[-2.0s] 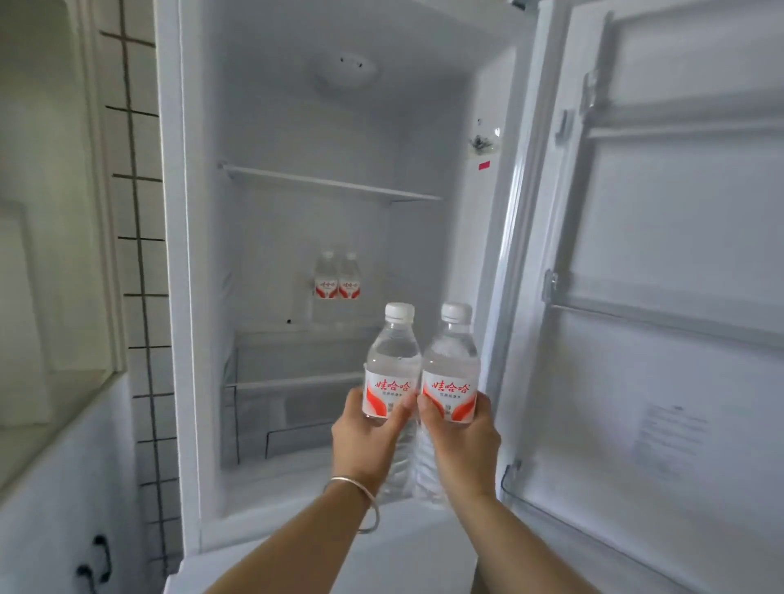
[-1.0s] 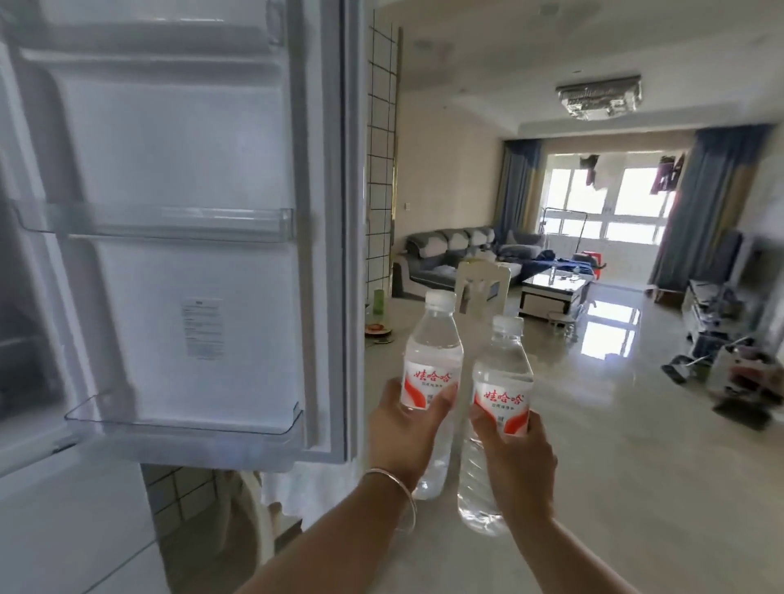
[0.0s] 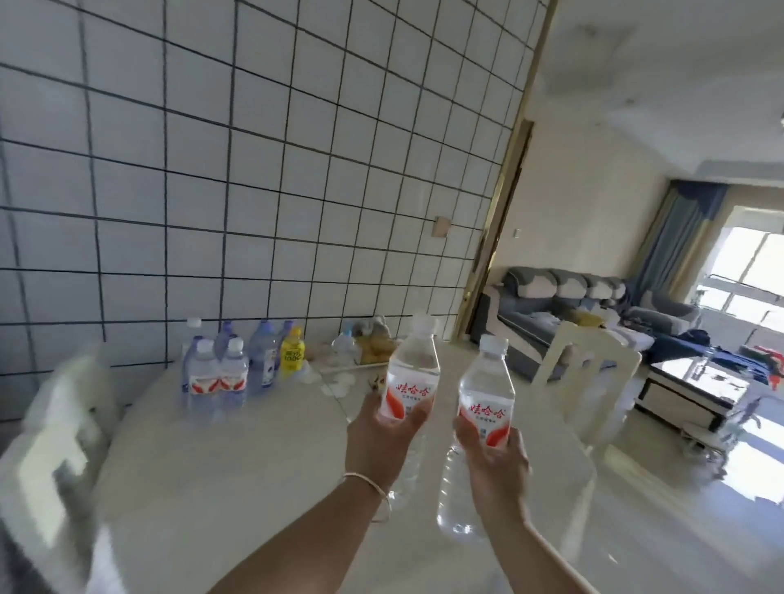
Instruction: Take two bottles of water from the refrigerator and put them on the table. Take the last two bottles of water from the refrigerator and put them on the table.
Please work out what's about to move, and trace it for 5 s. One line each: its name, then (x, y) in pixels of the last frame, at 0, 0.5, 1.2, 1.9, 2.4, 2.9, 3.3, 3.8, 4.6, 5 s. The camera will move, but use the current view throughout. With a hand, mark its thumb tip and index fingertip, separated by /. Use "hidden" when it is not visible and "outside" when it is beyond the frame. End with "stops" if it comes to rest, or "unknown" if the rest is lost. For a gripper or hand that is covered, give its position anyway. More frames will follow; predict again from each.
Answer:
clear water bottle with red and white label: (408, 404) (329, 352) (285, 355) (279, 365) (272, 368) (274, 374) stops
clear water bottle with red and white label: (480, 432) (380, 359) (313, 357) (304, 365) stops
left hand: (431, 402)/(406, 400) (347, 346)/(329, 350) (299, 354)/(279, 356) (294, 369)/(277, 361) (286, 369)/(266, 362) (287, 379)/(270, 373) (307, 387)/(282, 391) (354, 436)/(322, 426) outside unknown
right hand: (457, 416)/(479, 431) (364, 362)/(376, 359) (301, 371)/(314, 359) (291, 377)/(303, 364) (292, 377)/(301, 367) (312, 371)/(327, 373) (351, 378)/(356, 383) (406, 413)/(401, 431) outside unknown

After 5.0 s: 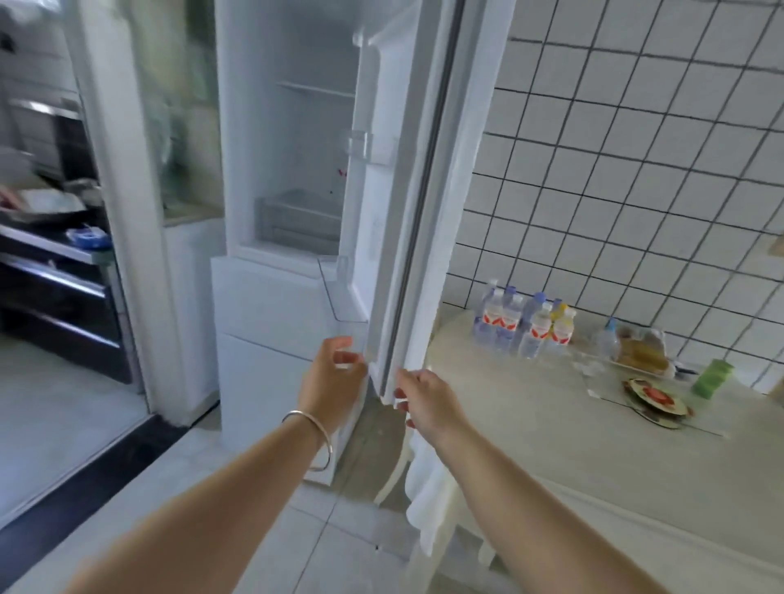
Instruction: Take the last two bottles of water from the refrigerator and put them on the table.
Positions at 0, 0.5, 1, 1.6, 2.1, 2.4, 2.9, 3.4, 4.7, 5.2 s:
clear water bottle with red and white label: hidden (347, 173) (347, 173) (347, 173) (347, 173) (347, 173) (351, 175) (338, 165) (282, 210) (414, 308)
clear water bottle with red and white label: hidden (361, 175) (361, 175) (361, 175) (361, 175) (361, 175) (364, 176) (351, 166) (281, 220) (456, 371)
left hand: (362, 362)/(354, 340) (231, 264)/(230, 253) (271, 213)/(270, 205) (304, 190)/(305, 183) (341, 181)/(339, 176) (352, 177)/(339, 170) (356, 175)/(355, 181) (341, 167)/(339, 170) (271, 207)/(297, 221) (400, 311)/(437, 328)
right hand: (390, 359)/(392, 385) (243, 259)/(246, 274) (287, 208)/(286, 220) (319, 193)/(317, 198) (355, 181)/(362, 189) (359, 176)/(376, 184) (357, 175)/(369, 181) (346, 164)/(358, 170) (283, 202)/(310, 233) (446, 327)/(505, 390)

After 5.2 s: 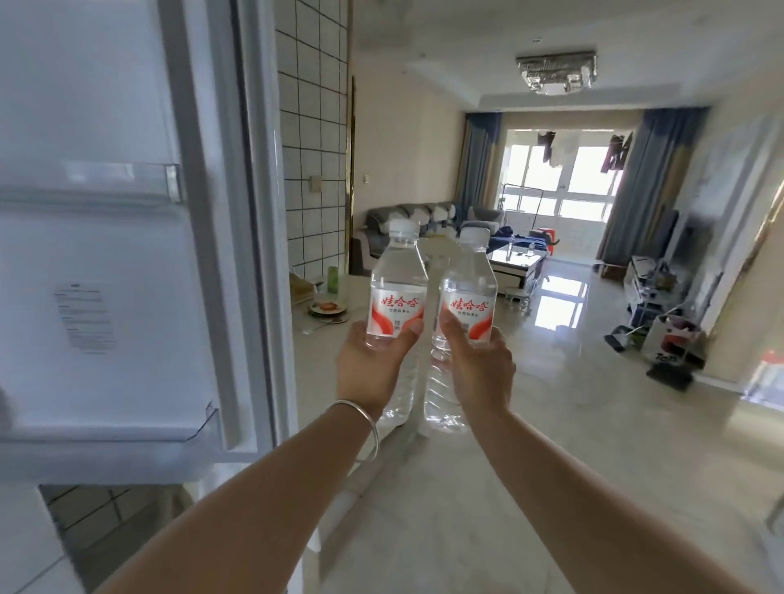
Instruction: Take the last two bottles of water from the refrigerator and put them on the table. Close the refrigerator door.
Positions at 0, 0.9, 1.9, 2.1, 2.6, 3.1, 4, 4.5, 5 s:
clear water bottle with red and white label: (396, 318) (347, 250) (216, 320) (214, 329) (210, 335) stops
clear water bottle with red and white label: (463, 327) (376, 248) (243, 315) (235, 325) stops
white refrigerator door: (129, 214) (129, 214) (129, 214) (129, 214) (129, 214) (129, 214) (129, 214) (129, 214) (151, 226)
left hand: (420, 321)/(398, 324) (360, 247)/(343, 256) (233, 321)/(208, 329) (231, 339)/(209, 336) (229, 342)/(203, 346) (227, 350)/(189, 351) (323, 322)/(302, 314) (325, 339)/(323, 324) (283, 302)/(264, 298)
right hand: (444, 308)/(466, 320) (366, 240)/(373, 253) (240, 332)/(236, 316) (233, 338)/(229, 329) (230, 342)/(229, 330) (245, 338)/(245, 331) (313, 295)/(304, 298) (323, 322)/(312, 323) (278, 349)/(266, 301)

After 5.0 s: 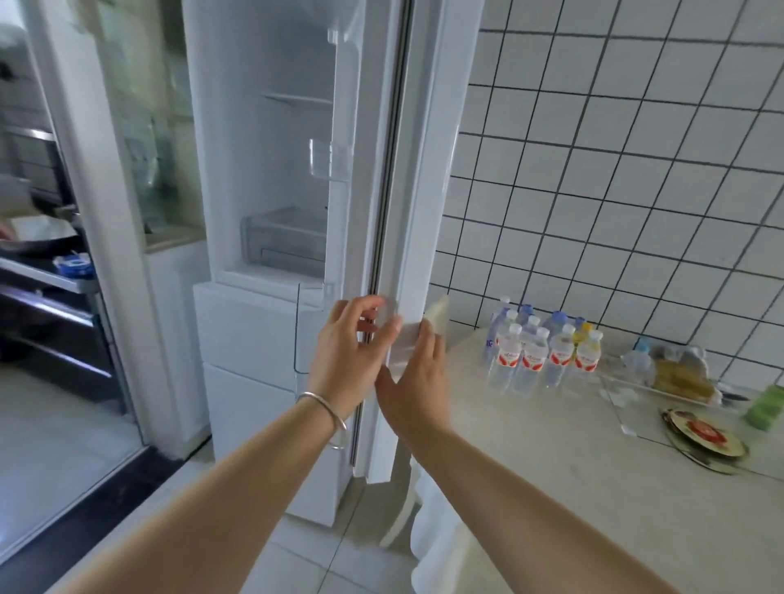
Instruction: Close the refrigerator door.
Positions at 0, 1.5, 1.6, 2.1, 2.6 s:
white refrigerator door: (392, 208) (246, 133) (254, 135) (269, 136) (273, 135)
left hand: (398, 315)/(389, 301) (139, 208)/(134, 199) (146, 205)/(141, 196) (175, 200)/(174, 191) (191, 198)/(193, 191)
right hand: (377, 360)/(419, 313) (208, 235)/(217, 191) (217, 237)/(225, 194) (233, 232)/(237, 192) (245, 230)/(244, 193)

